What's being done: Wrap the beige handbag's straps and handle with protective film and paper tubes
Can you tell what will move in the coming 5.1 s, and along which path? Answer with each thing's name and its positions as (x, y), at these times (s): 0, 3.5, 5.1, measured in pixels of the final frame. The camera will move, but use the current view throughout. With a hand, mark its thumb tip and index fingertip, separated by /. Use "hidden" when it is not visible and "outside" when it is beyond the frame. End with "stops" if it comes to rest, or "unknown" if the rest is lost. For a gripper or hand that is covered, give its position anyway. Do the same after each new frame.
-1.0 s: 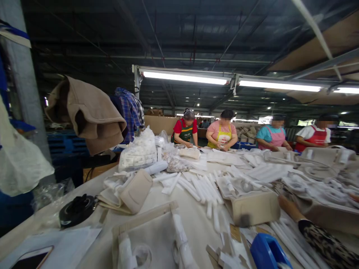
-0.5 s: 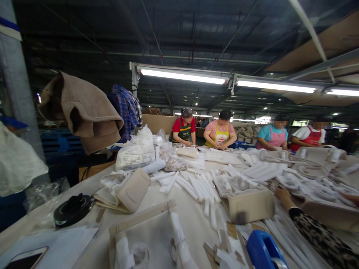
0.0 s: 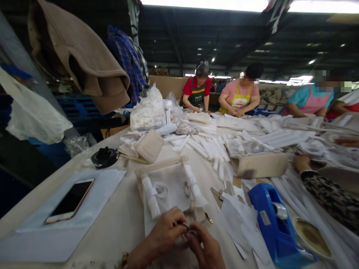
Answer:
thin beige handbag strap: (187, 228) (191, 246) outside
left hand: (183, 232)/(183, 234) (188, 234)/(190, 237) (188, 252)/(189, 261)
right hand: (189, 239)/(185, 235) (198, 264)/(189, 260) unknown

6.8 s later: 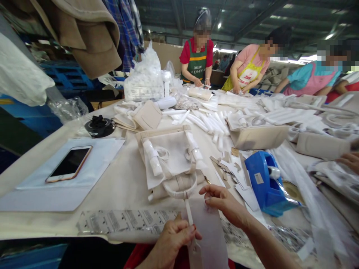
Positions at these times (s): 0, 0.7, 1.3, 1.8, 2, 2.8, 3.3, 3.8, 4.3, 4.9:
thin beige handbag strap: (190, 217) (184, 224) (185, 229) (186, 226) (187, 233) (187, 231) (185, 228) (185, 223) stops
translucent white protective film sheet: (208, 233) (187, 241) (186, 238) (190, 237) (194, 237) (191, 241) (191, 243) (186, 236) (185, 236) (182, 237)
left hand: (197, 228)/(200, 241) (179, 230)/(182, 225) (182, 241)/(178, 235) (182, 243)/(183, 241) (188, 250)/(189, 228) (186, 239)/(183, 227) (189, 235)/(184, 241) (187, 236)/(187, 239) (186, 234)/(189, 235) (186, 229)/(186, 238)
right hand: (207, 203)/(201, 196) (192, 220)/(189, 222) (193, 238)/(189, 228) (190, 239)/(188, 235) (189, 240)/(187, 239) (193, 238)/(188, 229) (190, 226)/(188, 219) (191, 219)/(190, 217) (198, 213)/(194, 207) (190, 222)/(194, 218)

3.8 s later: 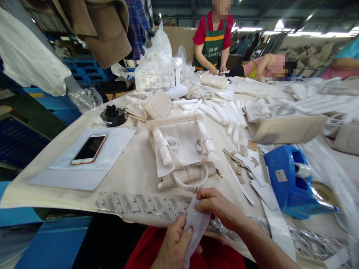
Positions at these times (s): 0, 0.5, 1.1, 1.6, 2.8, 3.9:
translucent white protective film sheet: (196, 226) (195, 227) (191, 226) (192, 234) (190, 223) (193, 230)
left hand: (196, 226)/(196, 228) (196, 224)/(198, 225) (196, 220)/(196, 228) (202, 227)/(202, 226) (197, 215)/(197, 226) (199, 219)/(203, 219)
right hand: (201, 210)/(200, 208) (208, 205)/(204, 199) (200, 213)/(204, 210) (199, 213)/(196, 206) (196, 208)/(199, 209) (200, 210)/(199, 201)

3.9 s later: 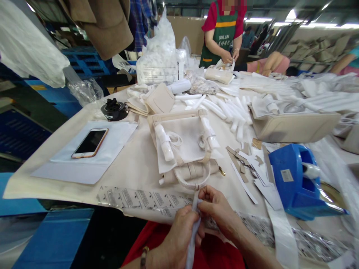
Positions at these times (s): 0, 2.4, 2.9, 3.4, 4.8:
translucent white protective film sheet: (194, 227) hidden hidden (192, 205) (189, 212)
small piece of clear tape: hidden (323, 237) (329, 239) (207, 221) (199, 207)
right hand: (202, 208)/(201, 199) (351, 237)/(339, 236) (334, 229)/(325, 236) (204, 218)/(207, 230) (201, 207)/(198, 214)

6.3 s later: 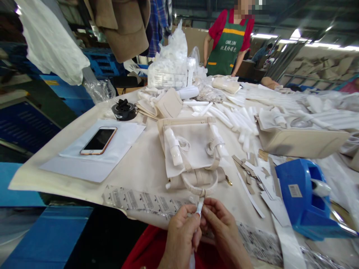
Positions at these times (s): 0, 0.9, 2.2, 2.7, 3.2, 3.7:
thin beige handbag strap: (200, 208) (198, 209) (200, 208) (203, 212) (201, 220) (203, 219)
translucent white protective film sheet: (197, 223) (196, 215) (197, 231) (198, 242) (200, 250) (202, 250)
left hand: (200, 212)/(201, 216) (196, 215)/(200, 217) (203, 215)/(201, 221) (208, 219)/(207, 222) (209, 264)/(206, 257) outside
right hand: (202, 206)/(201, 204) (203, 206)/(206, 220) (201, 206)/(200, 210) (206, 202)/(198, 208) (202, 213)/(199, 221) (198, 236)/(205, 249)

